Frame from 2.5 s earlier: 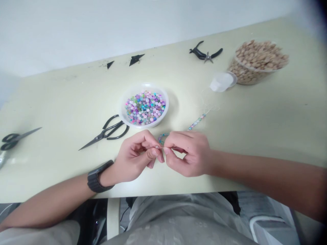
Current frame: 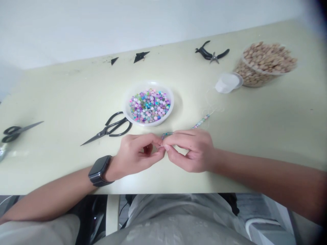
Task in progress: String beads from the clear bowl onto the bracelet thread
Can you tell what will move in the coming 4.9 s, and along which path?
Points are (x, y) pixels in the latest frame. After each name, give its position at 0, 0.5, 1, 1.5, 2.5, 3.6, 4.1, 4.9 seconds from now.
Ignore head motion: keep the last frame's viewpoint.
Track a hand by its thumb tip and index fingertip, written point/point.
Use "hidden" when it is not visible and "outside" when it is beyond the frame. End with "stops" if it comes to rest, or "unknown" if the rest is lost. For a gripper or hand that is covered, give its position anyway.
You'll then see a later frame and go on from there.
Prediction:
right hand: (168, 147)/(165, 150) (169, 143)/(166, 145) (175, 143)/(177, 148) (173, 147)/(175, 150) (172, 147)/(175, 151) (171, 147)/(176, 152) (171, 148)/(175, 151) (171, 146)/(173, 150)

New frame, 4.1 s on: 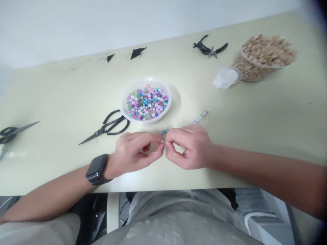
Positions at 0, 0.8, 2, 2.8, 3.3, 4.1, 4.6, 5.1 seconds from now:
beaded bracelet thread: (164, 132) (164, 132) (163, 131) (164, 139) (164, 139) (165, 139) (175, 139) (175, 140)
small translucent bead: (163, 142) (163, 141) (161, 138) stops
left hand: (162, 145)/(161, 144) (162, 143)/(164, 142) (160, 142)/(162, 139) (158, 138)/(161, 135) (158, 138)/(163, 135) stops
right hand: (169, 145)/(173, 148) (169, 143)/(172, 147) (167, 139)/(167, 144) (167, 135)/(164, 140) (167, 135)/(165, 140) (168, 137)/(167, 141) (168, 138)/(167, 140) (170, 138)/(171, 142)

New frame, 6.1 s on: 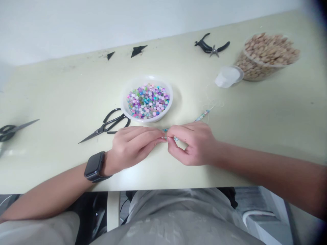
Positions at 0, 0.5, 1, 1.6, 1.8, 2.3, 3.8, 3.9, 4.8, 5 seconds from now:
beaded bracelet thread: (176, 140) (176, 139) (175, 139) (174, 138) (172, 136) (166, 139) (172, 135) (173, 135) (203, 114) (204, 113)
left hand: (161, 140)/(164, 137) (161, 141)/(164, 138) (163, 141)/(166, 138) (162, 139)/(165, 137) (160, 137)/(164, 136) (158, 136)/(162, 132) (129, 130)/(129, 130) (127, 128)/(128, 128) (151, 136)/(156, 134) (147, 132)/(151, 133)
right hand: (171, 139)/(172, 142) (171, 140)/(172, 142) (170, 140)/(171, 143) (169, 138)/(169, 141) (168, 136)/(168, 139) (166, 133)/(168, 141) (176, 117)/(169, 124) (177, 116)/(170, 123) (157, 138)/(166, 139) (159, 133)/(166, 137)

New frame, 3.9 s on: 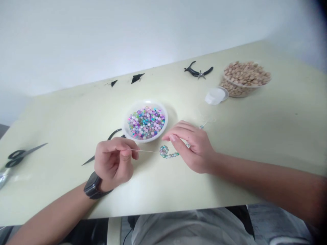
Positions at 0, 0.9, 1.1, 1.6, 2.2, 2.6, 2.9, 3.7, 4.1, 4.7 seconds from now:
beaded bracelet thread: (170, 154) (196, 133) (196, 133) (197, 132) (195, 131) (163, 153) (163, 152) (163, 152) (161, 150) (160, 148)
left hand: (129, 151)/(129, 151) (151, 155)/(155, 154) (147, 152)/(150, 153) (135, 124)/(141, 125) (136, 128)/(140, 127) (135, 127)/(139, 128) (136, 126)/(140, 129) (139, 126)/(139, 128) (136, 126)/(141, 130) (133, 128)/(144, 132)
right hand: (172, 137)/(167, 143) (156, 158)/(165, 158) (158, 153)/(164, 156) (159, 149)/(165, 155) (160, 149)/(165, 155) (162, 147)/(166, 154) (162, 146)/(166, 153) (164, 147)/(168, 154) (164, 149)/(166, 156) (164, 151)/(166, 157)

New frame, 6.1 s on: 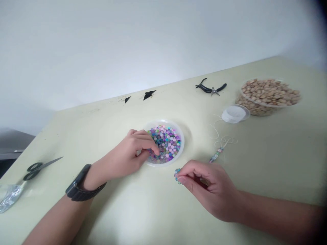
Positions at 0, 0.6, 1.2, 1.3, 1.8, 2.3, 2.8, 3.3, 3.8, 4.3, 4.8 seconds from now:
beaded bracelet thread: (177, 174) (177, 174) (177, 175) (177, 175) (178, 180) (179, 181) (182, 180) (182, 179) (204, 178) (199, 182) (215, 163)
lilac bead: hidden hidden hidden hidden hidden (162, 146) (163, 149) (175, 168) (185, 185) (173, 184) (173, 186)
left hand: (147, 148)/(158, 156) (149, 150)/(160, 157) (145, 142)/(162, 142) (151, 142)/(161, 141) (163, 146)/(163, 143) (162, 146)/(163, 147) (165, 154)/(163, 150) (180, 174)/(176, 170) (186, 188)/(190, 190) (182, 192)/(173, 186) (182, 195)/(172, 186)
right hand: (181, 177)/(184, 185) (181, 178)/(184, 185) (181, 177)/(183, 185) (181, 177)/(184, 185) (180, 177)/(183, 183) (180, 176)/(182, 183) (185, 173)/(185, 179) (186, 174)/(188, 183) (192, 179)/(197, 191) (184, 183)/(190, 192) (181, 189)/(189, 194)

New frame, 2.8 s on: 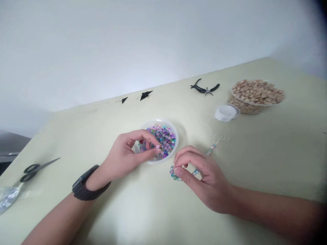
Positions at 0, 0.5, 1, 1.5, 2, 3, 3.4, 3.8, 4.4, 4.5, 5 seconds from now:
beaded bracelet thread: (175, 175) (176, 175) (195, 173) (191, 176) (206, 159) stops
lilac bead: (158, 147) (169, 164) (178, 179) (167, 180) (168, 181) (169, 184) stops
left hand: (160, 151)/(158, 147) (174, 169)/(170, 166) (179, 182)/(182, 183) (176, 186)/(168, 181) (176, 189)/(167, 182) (175, 188)/(170, 184) (175, 189)/(170, 184) (177, 194)/(171, 184) (175, 189)/(170, 183) stops
right hand: (178, 168)/(179, 174) (180, 169)/(181, 178) (184, 174)/(189, 184) (177, 178)/(183, 186) (175, 184)/(182, 188) (177, 189)/(183, 192) (177, 189)/(182, 193) (176, 190)/(181, 194) (177, 187)/(185, 192) stops

